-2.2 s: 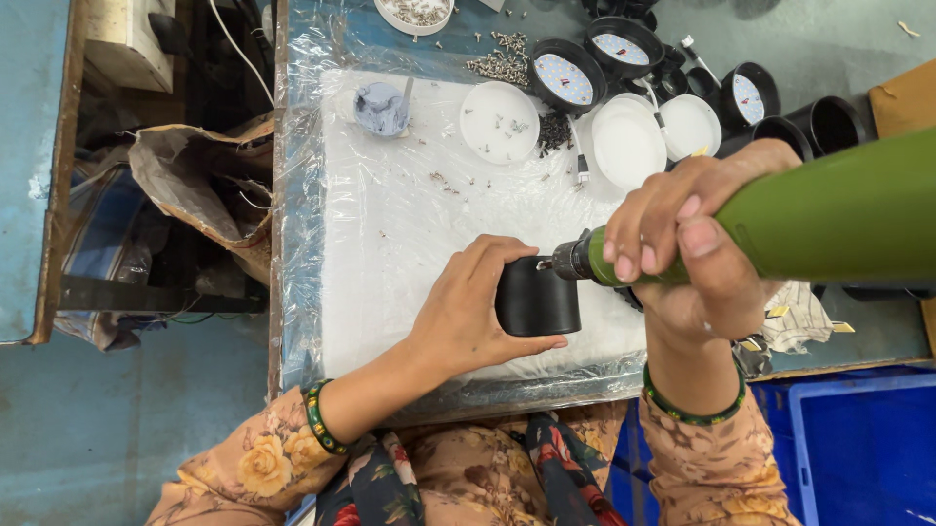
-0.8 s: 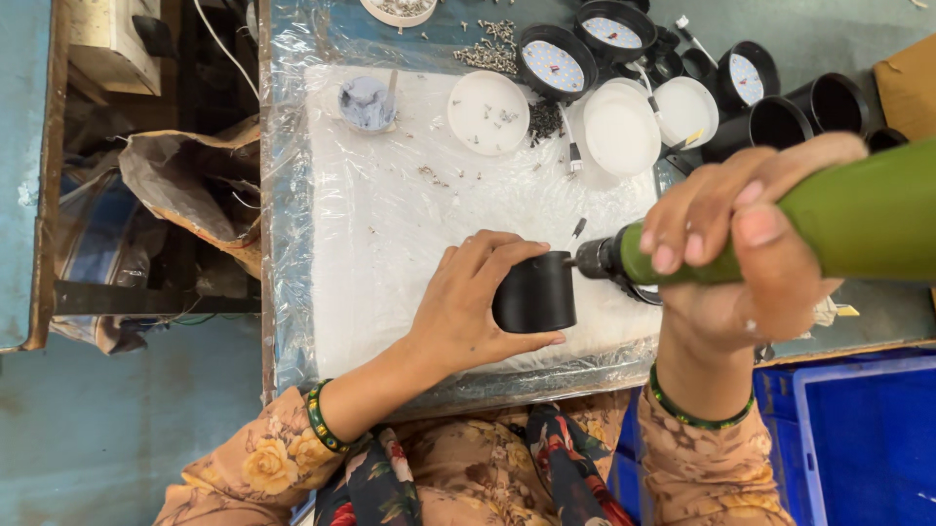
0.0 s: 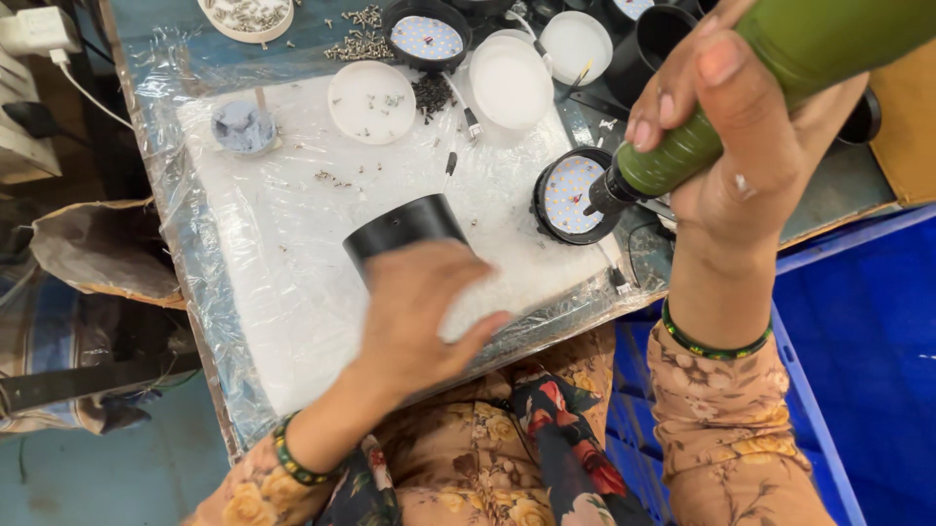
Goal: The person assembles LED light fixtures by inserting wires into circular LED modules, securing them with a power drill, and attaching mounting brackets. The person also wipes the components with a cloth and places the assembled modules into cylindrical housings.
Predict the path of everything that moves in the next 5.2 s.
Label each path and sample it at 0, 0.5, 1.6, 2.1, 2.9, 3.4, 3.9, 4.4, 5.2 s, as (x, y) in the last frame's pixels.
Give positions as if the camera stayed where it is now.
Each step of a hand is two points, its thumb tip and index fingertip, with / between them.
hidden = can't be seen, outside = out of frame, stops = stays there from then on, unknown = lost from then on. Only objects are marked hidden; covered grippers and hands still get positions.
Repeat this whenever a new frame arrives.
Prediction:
green electric screwdriver: (760, 73) (873, 110) (877, 138) (826, 195) (741, 130) (629, 52) (604, 36) (567, 23) (529, 46)
black cylindrical housing: (405, 241) (429, 237) (429, 237) (429, 237) (429, 237) (429, 237) (429, 237) (424, 238) (430, 244)
small silver screw: hidden hidden hidden (533, 292) (473, 245) (421, 210) (417, 210) (389, 226) (371, 222)
left hand: (505, 311)/(483, 266) (552, 306)/(546, 275) (557, 310)/(559, 297) (534, 298)/(523, 260) (468, 251)/(447, 201) (416, 206)/(390, 141) (412, 205)/(386, 146) (454, 279)/(380, 191) (448, 272)/(386, 211)
right hand: (720, 52)/(712, 64) (770, 124)/(759, 143) (777, 170)/(752, 168) (735, 235)/(692, 210) (617, 159)/(607, 148) (503, 97)/(503, 102) (493, 84)/(496, 91) (462, 65)/(468, 85) (444, 74)/(455, 91)

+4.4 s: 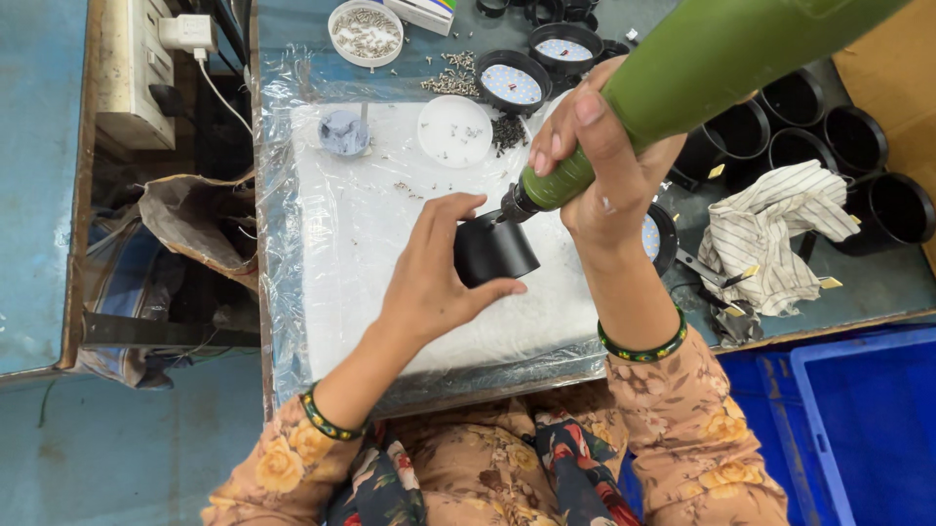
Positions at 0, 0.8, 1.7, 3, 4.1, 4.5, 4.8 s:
green electric screwdriver: (680, 80) (661, 97) (718, 76) (783, 79) hidden hidden hidden
black cylindrical housing: (494, 250) (495, 257) (490, 257) (487, 265) (489, 293) (487, 298) (478, 302)
left hand: (523, 286)/(476, 198) (513, 281)/(472, 217) (510, 291)/(465, 221) (495, 320)/(484, 218) (460, 288)/(478, 250) (451, 289)/(471, 273) (457, 295)/(470, 279)
right hand: (589, 100)/(585, 118) (574, 105)/(574, 121) (637, 84)/(638, 99) (745, 85)/(768, 69) (479, 336)/(496, 240) (477, 323)/(495, 234) (450, 332)/(494, 227)

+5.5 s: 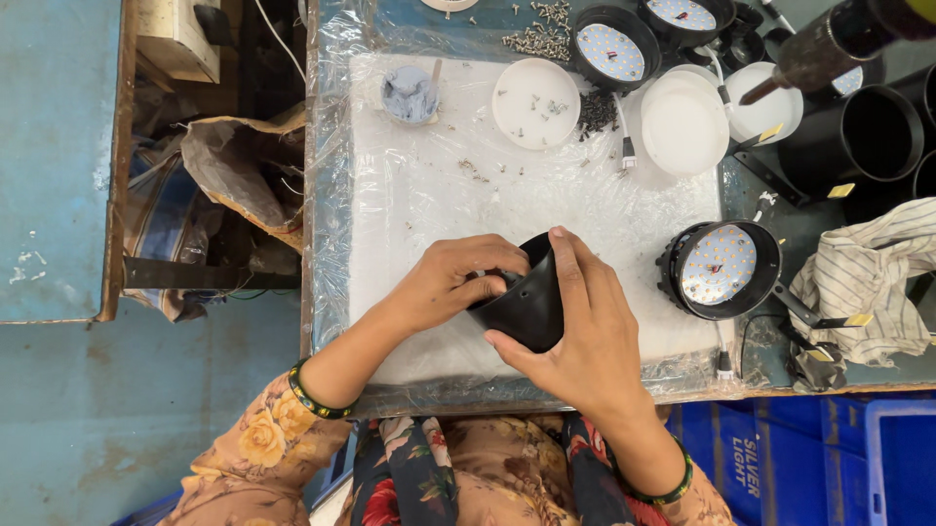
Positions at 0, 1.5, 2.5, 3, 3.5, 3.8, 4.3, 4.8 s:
black cylindrical housing: (524, 297) (545, 308) (544, 307) (546, 307) (543, 305) (542, 306) (540, 314) (537, 312)
left hand: (511, 289)/(520, 274) (549, 343)/(537, 259) (554, 332)/(540, 265) (553, 335)/(543, 264) (549, 332)/(542, 265) (548, 335)/(541, 265) (561, 363)/(527, 260) (528, 268)/(534, 270)
right hand: (494, 337)/(560, 229) (545, 324)/(600, 248) (561, 321)/(601, 251) (614, 214)/(613, 200) (583, 164)/(586, 160) (597, 185)/(599, 179) (589, 295)/(596, 286) (599, 294)/(604, 286)

